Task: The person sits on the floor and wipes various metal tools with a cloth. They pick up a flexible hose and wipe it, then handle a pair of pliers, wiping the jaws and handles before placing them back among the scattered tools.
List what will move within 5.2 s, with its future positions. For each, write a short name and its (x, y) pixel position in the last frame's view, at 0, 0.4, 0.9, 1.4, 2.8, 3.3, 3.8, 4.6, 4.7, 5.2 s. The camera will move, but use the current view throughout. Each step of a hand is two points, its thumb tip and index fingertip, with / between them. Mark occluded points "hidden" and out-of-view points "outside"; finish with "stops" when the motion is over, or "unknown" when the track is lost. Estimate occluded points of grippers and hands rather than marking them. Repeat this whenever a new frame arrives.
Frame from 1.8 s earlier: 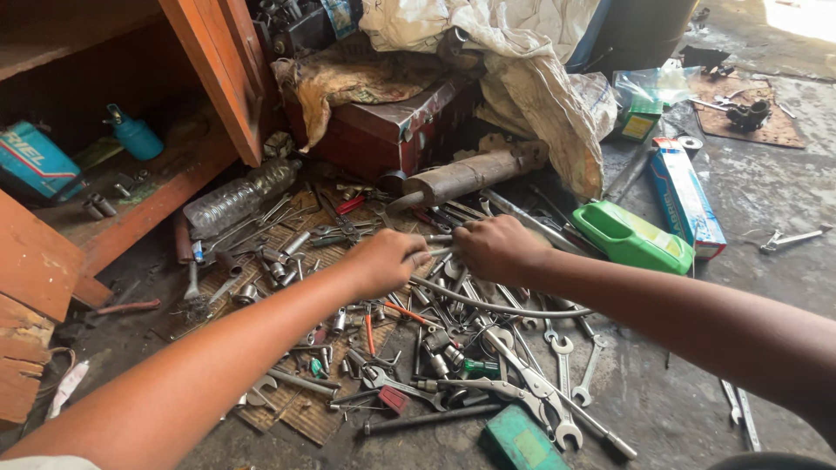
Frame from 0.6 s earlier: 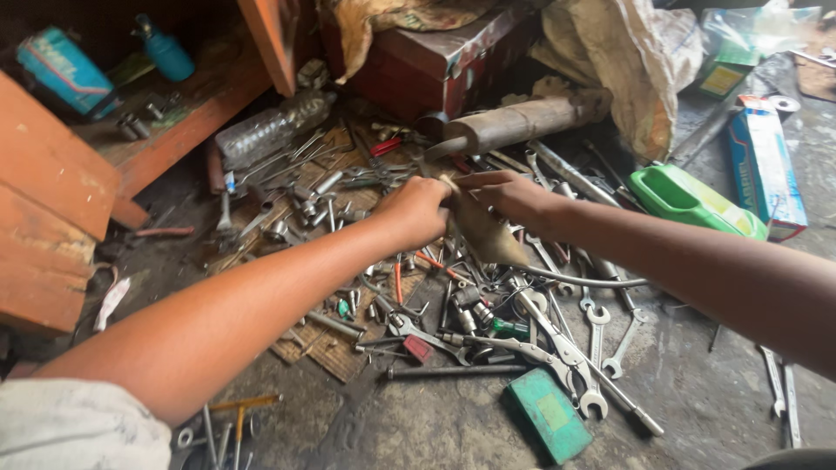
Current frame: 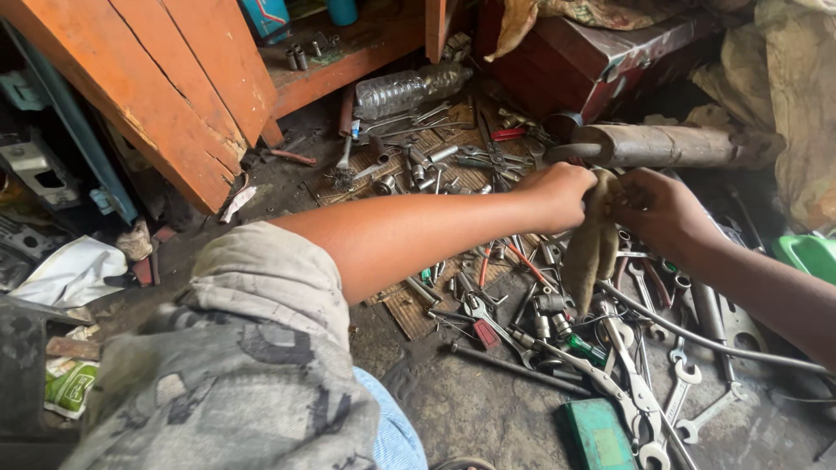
pale green flexible hose: (608, 188) (590, 196) (614, 185) (636, 169) (524, 198) (367, 243) (252, 286) (277, 335) stops
dirty olive-brown cloth: (592, 238) (635, 226) (621, 232) (600, 236) (707, 285) (729, 275) (724, 276) (566, 292) (570, 301) (578, 269)
left hand: (575, 206)/(583, 198) (590, 197)/(580, 191) (604, 192)/(592, 184) (615, 176)/(605, 172) (524, 193)/(518, 213) (384, 223)/(381, 238) (338, 299)/(326, 300) (595, 296)/(592, 278) (596, 274)/(600, 274) (564, 239)/(558, 245)
right hand: (608, 212)/(612, 197) (661, 184)/(665, 185) (620, 190)/(625, 167) (626, 201)/(609, 186) (719, 229)/(696, 222) (743, 215)/(723, 210) (733, 223)/(716, 223) (597, 259)/(592, 255) (591, 256)/(590, 259) (587, 252)/(579, 247)

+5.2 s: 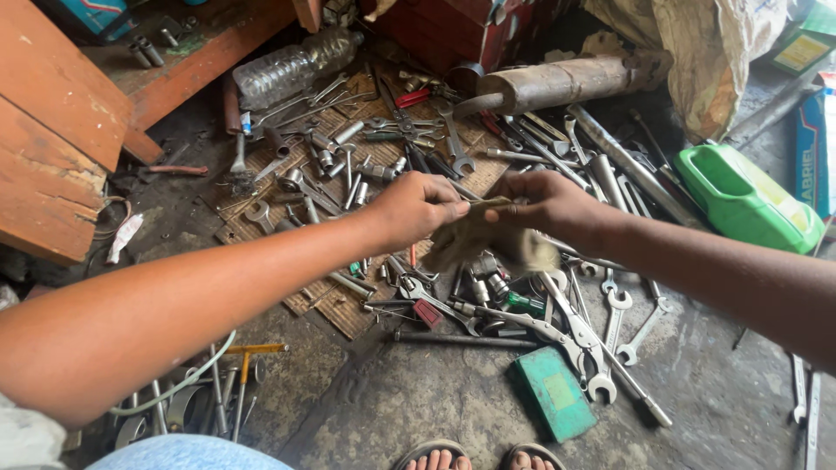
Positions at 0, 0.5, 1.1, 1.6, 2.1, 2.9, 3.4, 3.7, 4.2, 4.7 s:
dirty olive-brown cloth: (486, 239) (485, 216) (521, 139) (665, 121) (789, 227) outside (757, 196) (625, 174) outside (621, 147)
silver locking pliers: (564, 330) (564, 330) (564, 330) (564, 330) (564, 330) (584, 300) (615, 219) (502, 165) outside outside
left hand: (467, 209)/(463, 217) (447, 165)/(446, 175) (528, 81)/(544, 103) (611, 272)/(671, 278) (514, 347)/(540, 320) (544, 294)/(555, 281) (514, 199)/(491, 173) (441, 153)/(396, 141) (379, 44)/(353, 51) (410, 63)/(410, 118)
right hand: (489, 221)/(483, 214) (492, 207)/(509, 183) (506, 157)/(485, 157) (606, 126)/(580, 146) (812, 211)/(711, 233) (802, 275)/(763, 268) (696, 214)/(652, 202) (547, 154)/(519, 149) outside (546, 131)/(523, 101)

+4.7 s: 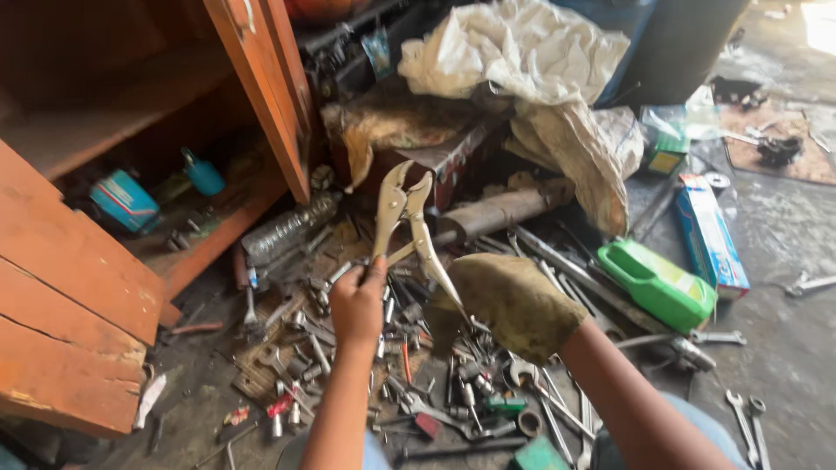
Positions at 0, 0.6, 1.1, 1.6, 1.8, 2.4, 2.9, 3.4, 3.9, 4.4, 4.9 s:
dirty olive-brown cloth: (509, 303) (509, 306) (502, 314) (490, 361) (482, 365) (487, 366) (479, 357) (498, 330) (568, 256) (500, 281) (503, 299)
silver locking pliers: (402, 225) (386, 253) (370, 282) (354, 291) (354, 289) (346, 293) (342, 289) (331, 287) (280, 297) (411, 273) (436, 300)
left hand: (379, 258)/(384, 289) (414, 263)/(425, 240) (406, 277)/(412, 263) (379, 276)/(380, 262) (371, 278)/(373, 259) (413, 292)/(400, 263) (390, 275)/(385, 272) (385, 270)/(386, 273) (331, 267)/(331, 269) (443, 293)/(456, 304) (470, 343)/(486, 354)
right hand: (468, 299)/(450, 284) (477, 311)/(467, 293) (464, 290)/(460, 302) (481, 346)/(459, 316) (461, 360)/(451, 337) (452, 371)/(446, 353) (449, 359)/(441, 343) (464, 323)/(438, 305) (546, 241)/(533, 241) (455, 297)/(450, 278) (461, 298)/(461, 280)

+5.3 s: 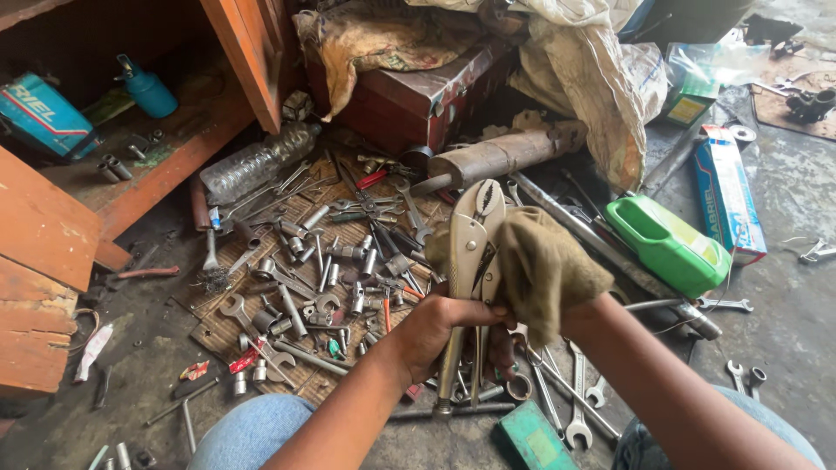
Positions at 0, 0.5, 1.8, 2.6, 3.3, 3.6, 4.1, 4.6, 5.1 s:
dirty olive-brown cloth: (542, 265) (552, 259) (549, 262) (543, 263) (554, 236) (564, 233) (576, 225) (592, 221) (604, 217)
silver locking pliers: (470, 268) (486, 270) (482, 268) (489, 281) (505, 256) (511, 243) (510, 233) (518, 229) (507, 211)
left hand: (495, 310)/(513, 323) (514, 327)/(537, 324) (514, 298)/(512, 297) (510, 287)/(538, 289) (514, 305)/(510, 266) (524, 319)/(502, 315) (520, 309)/(480, 287) (507, 284)/(494, 278) (493, 271)/(489, 268)
right hand: (497, 242)/(494, 235) (515, 227)/(513, 219) (498, 253)/(498, 233) (491, 266)/(489, 240) (534, 247)/(536, 225) (550, 192)/(542, 186) (580, 182)/(570, 176) (594, 178)/(583, 180) (582, 173)/(575, 184)

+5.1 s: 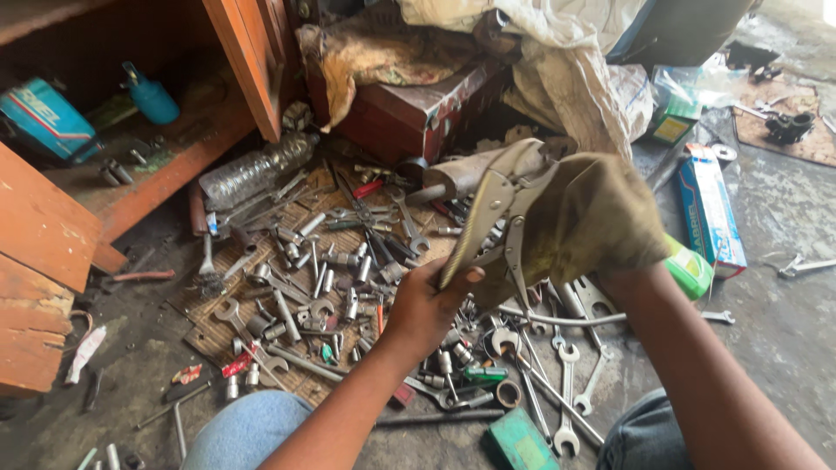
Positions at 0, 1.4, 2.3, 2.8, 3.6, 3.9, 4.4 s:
dirty olive-brown cloth: (588, 222) (560, 235) (566, 232) (574, 231) (582, 235) stops
silver locking pliers: (496, 215) (496, 217) (505, 230) (498, 228) (501, 228) (502, 226) (509, 234)
left hand: (482, 273)/(479, 270) (468, 264)/(449, 245) (485, 279)/(458, 277) (478, 278)/(447, 277) (470, 273)/(442, 266) (474, 272)/(441, 274) (477, 273)/(445, 278)
right hand: (567, 180)/(561, 190) (560, 197)/(558, 185) (571, 195)/(564, 194) (554, 179)/(537, 176) (570, 204)/(555, 191) (547, 202)/(544, 178) (590, 201)/(588, 197)

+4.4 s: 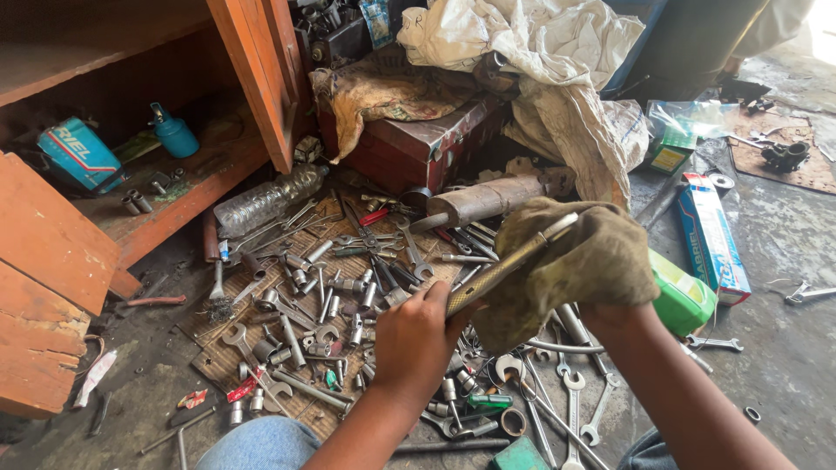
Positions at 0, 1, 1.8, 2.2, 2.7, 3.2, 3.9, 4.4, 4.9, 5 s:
dirty olive-brown cloth: (581, 264) (575, 267) (590, 252) (591, 257) (595, 258) (577, 251) (568, 249) (555, 264) (557, 272) (563, 273)
silver locking pliers: (509, 264) (507, 260) (515, 257) (517, 248) (517, 257) (516, 262) (505, 255) (496, 253) (502, 254) (504, 254)
left hand: (481, 300)/(450, 305) (472, 304)/(451, 301) (484, 295)/(459, 298) (498, 300)/(483, 306) (503, 313)/(493, 318) (484, 297)/(484, 350) (493, 309)/(485, 345) (498, 310)/(491, 343) (508, 320)/(504, 338) (510, 320)/(509, 323)
right hand: (583, 233)/(582, 229) (540, 273)/(519, 231) (599, 209)/(593, 198) (596, 219)/(579, 210) (587, 233)/(568, 219) (557, 231)/(533, 218) (541, 227)/(524, 208) (503, 274)/(492, 239) (528, 246)/(525, 220) (540, 242)/(537, 226)

